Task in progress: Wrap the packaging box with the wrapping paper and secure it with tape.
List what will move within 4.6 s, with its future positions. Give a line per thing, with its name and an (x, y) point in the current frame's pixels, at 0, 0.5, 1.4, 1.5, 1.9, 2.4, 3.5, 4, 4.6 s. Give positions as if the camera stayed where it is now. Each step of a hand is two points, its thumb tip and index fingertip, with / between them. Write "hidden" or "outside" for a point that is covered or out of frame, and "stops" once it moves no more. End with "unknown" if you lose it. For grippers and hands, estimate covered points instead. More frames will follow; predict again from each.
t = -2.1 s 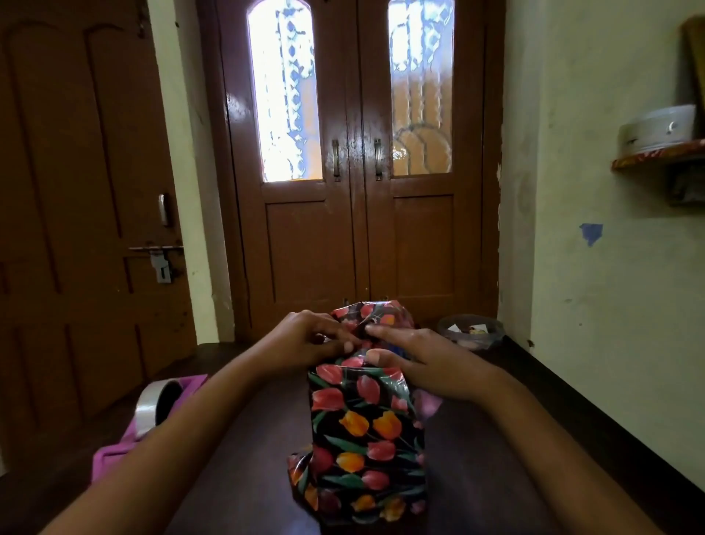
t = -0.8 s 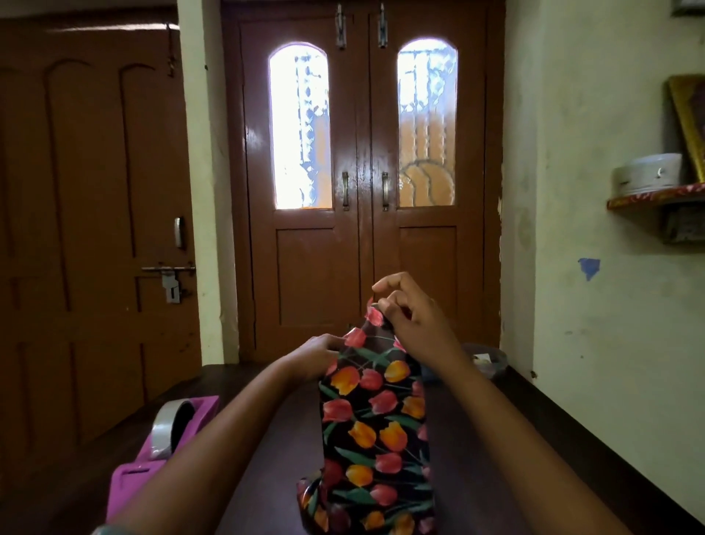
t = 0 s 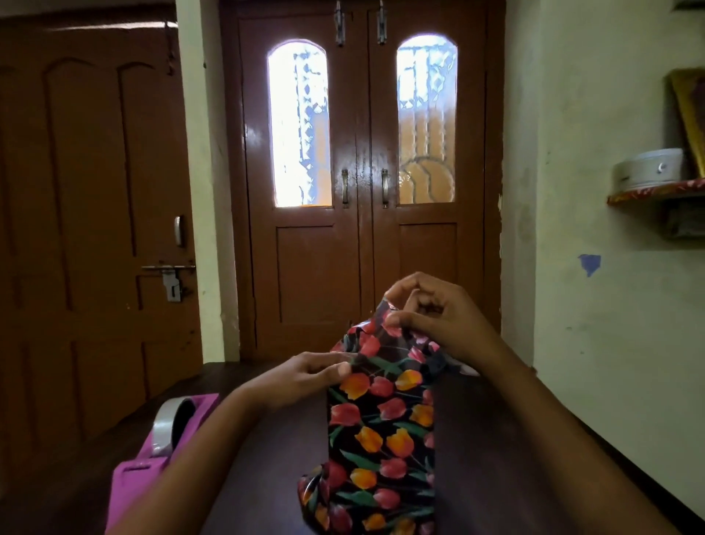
box wrapped in black tulip-print paper: (381, 432) (382, 424) (372, 405) (362, 406) (360, 408) (365, 408) (365, 407) stops
left hand: (357, 371)/(368, 360) (348, 406)/(363, 354) (370, 304)/(372, 311) (365, 303)/(371, 311) (342, 328)/(347, 332) (344, 353)/(349, 357) (341, 353)/(347, 352) stops
right hand: (384, 318)/(385, 300) (368, 260)/(361, 259) (404, 315)/(387, 327) (387, 304)/(382, 318) (369, 299)/(379, 293) (366, 300)/(378, 305) (377, 295)/(372, 299) (372, 302)/(361, 305) (368, 298)/(364, 299)

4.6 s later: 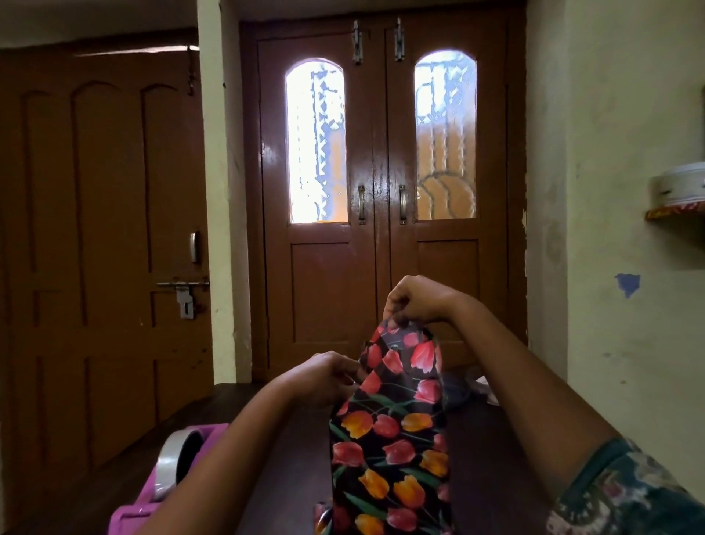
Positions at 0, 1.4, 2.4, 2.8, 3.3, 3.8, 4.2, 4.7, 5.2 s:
box wrapped in black tulip-print paper: (389, 443) (388, 453) (389, 461) (391, 473) (393, 479) (395, 499) (390, 491) stops
left hand: (363, 386)/(372, 382) (363, 386)/(370, 393) (353, 392)/(366, 389) (370, 364)/(377, 360) (407, 393)/(401, 399) (416, 446)/(422, 446) (366, 407)/(377, 393) (361, 408)/(372, 398) (286, 400)/(288, 404)
right hand: (392, 323)/(387, 324) (410, 219)/(407, 223) (418, 362)/(380, 385) (402, 397)/(373, 385) (396, 367)/(383, 393) (384, 412)/(370, 384) (382, 414)/(375, 366) (371, 411)/(366, 378) (372, 416)/(367, 391)

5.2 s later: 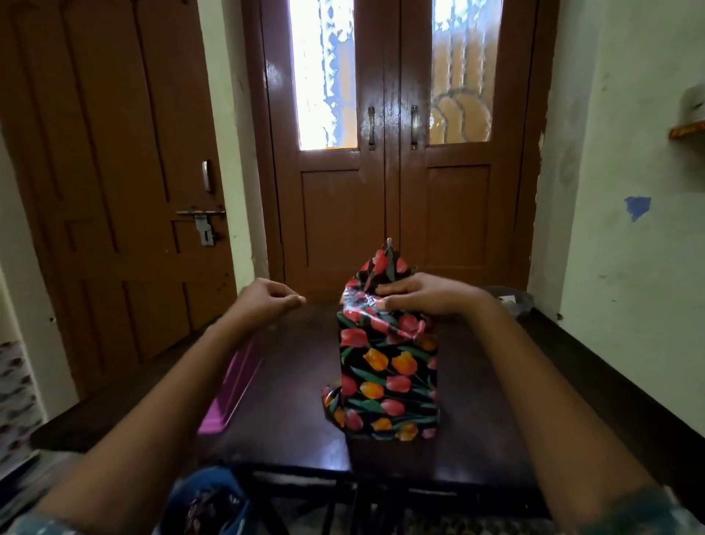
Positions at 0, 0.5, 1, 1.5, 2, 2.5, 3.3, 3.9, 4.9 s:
piece of clear tape: hidden hidden hidden hidden hidden (194, 387) (190, 382) (295, 282) (363, 294)
left hand: (304, 295)/(305, 299) (202, 348)/(193, 364) (200, 371)/(199, 373) (205, 351)/(202, 360) (195, 347)/(195, 356) (200, 386)/(201, 395) (197, 384)/(186, 399) (291, 281)/(297, 295) (359, 291)/(353, 306)
right hand: (375, 303)/(372, 289) (375, 301)/(371, 284) (377, 300)/(373, 285) (377, 300)/(374, 284) (377, 300)/(373, 285) (378, 300)/(375, 285) (379, 298)/(376, 283) (379, 300)/(388, 265) (374, 302)/(386, 266)

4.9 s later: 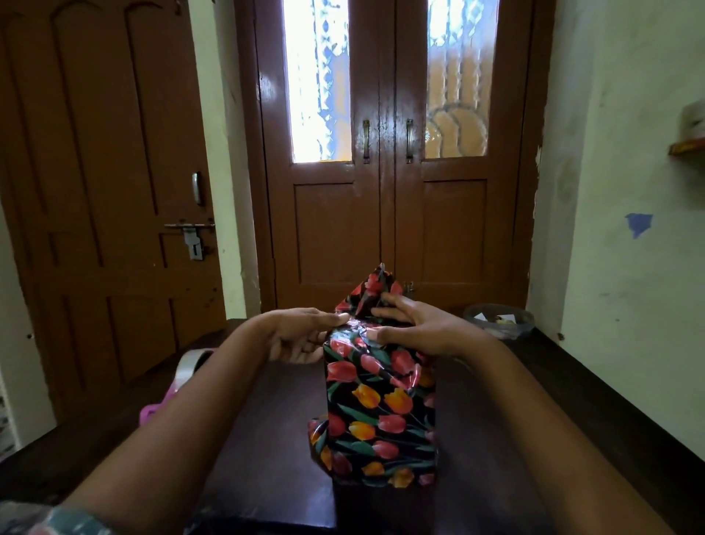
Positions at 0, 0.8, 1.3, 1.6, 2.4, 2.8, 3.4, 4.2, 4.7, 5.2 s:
box wrapped in black tulip-print paper: (380, 394) (380, 395) (384, 386) (383, 383) (376, 383) (376, 383) (378, 385) (378, 382) (375, 385) (368, 381)
left hand: (348, 317)/(342, 334) (375, 362)/(389, 301) (386, 278)/(384, 296) (364, 265)/(378, 283) (365, 276)/(369, 272) (378, 262)/(387, 260) (398, 261)/(386, 273) (371, 242)/(372, 253) (377, 273)/(382, 276) (379, 263)/(378, 275)
right hand: (364, 331)/(379, 290) (430, 270)/(403, 265) (388, 349)/(398, 305) (397, 292)/(402, 300) (389, 291)/(390, 271) (393, 297)/(391, 282) (392, 304)/(389, 292) (390, 312)/(393, 290) (381, 324)/(392, 285) (369, 341)/(395, 280)

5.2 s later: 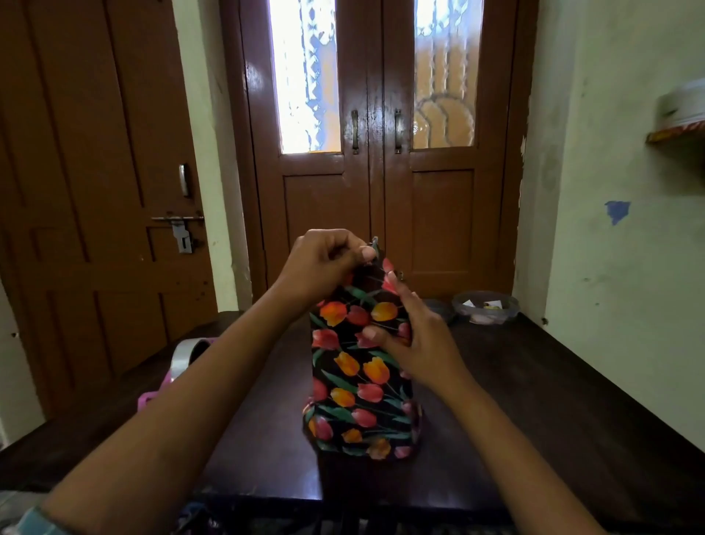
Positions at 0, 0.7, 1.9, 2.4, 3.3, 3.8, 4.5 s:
piece of clear tape: hidden hidden hidden hidden hidden (158, 410) (209, 330)
left hand: (370, 248)/(369, 260) (380, 287)/(373, 290) (345, 302)/(353, 297) (211, 325)/(207, 337) (167, 346)/(169, 367) (164, 407)/(162, 423) (209, 328)/(211, 353)
right hand: (361, 324)/(386, 266) (363, 337)/(399, 267) (352, 336)/(362, 286) (347, 339)/(364, 287) (348, 343)/(366, 288) (351, 340)/(368, 287) (362, 300)/(391, 254)

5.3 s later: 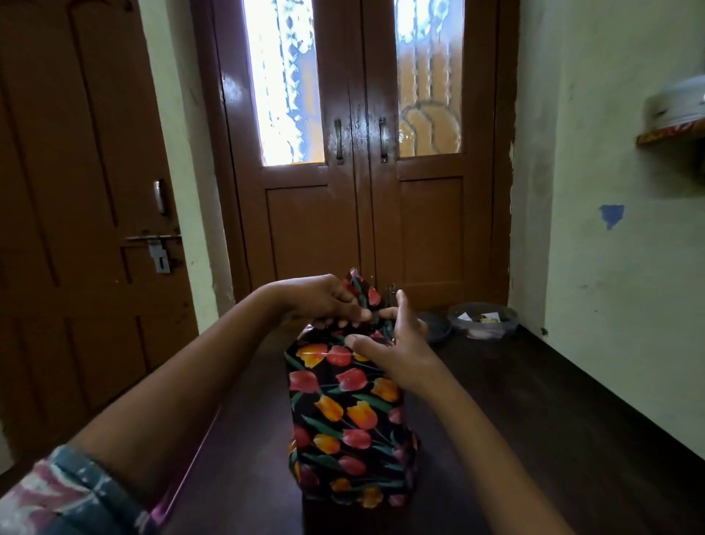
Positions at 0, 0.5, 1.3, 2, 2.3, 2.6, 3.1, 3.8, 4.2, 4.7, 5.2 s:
box wrapped in black tulip-print paper: (349, 406) (350, 405) (362, 412) (378, 416) (379, 414) (361, 417) (355, 412) (347, 413) (344, 419) (345, 415) (350, 421)
left hand: (368, 312)/(357, 326) (364, 323)/(323, 329) (317, 316)/(300, 319) (293, 318)/(295, 297) (320, 325)/(323, 330) (331, 323)/(345, 308) (348, 284)/(343, 293) (346, 299)/(341, 304) (341, 327)/(335, 321) (343, 330)/(340, 330) (338, 330)/(334, 319)
right hand: (339, 335)/(396, 286) (345, 336)/(396, 286) (378, 311)/(375, 304) (383, 338)/(379, 288) (342, 361)/(352, 321) (355, 328)/(351, 329) (341, 374)/(365, 290) (368, 359)/(383, 298) (358, 360)/(376, 299) (355, 355)/(359, 298) (323, 361)/(335, 315)

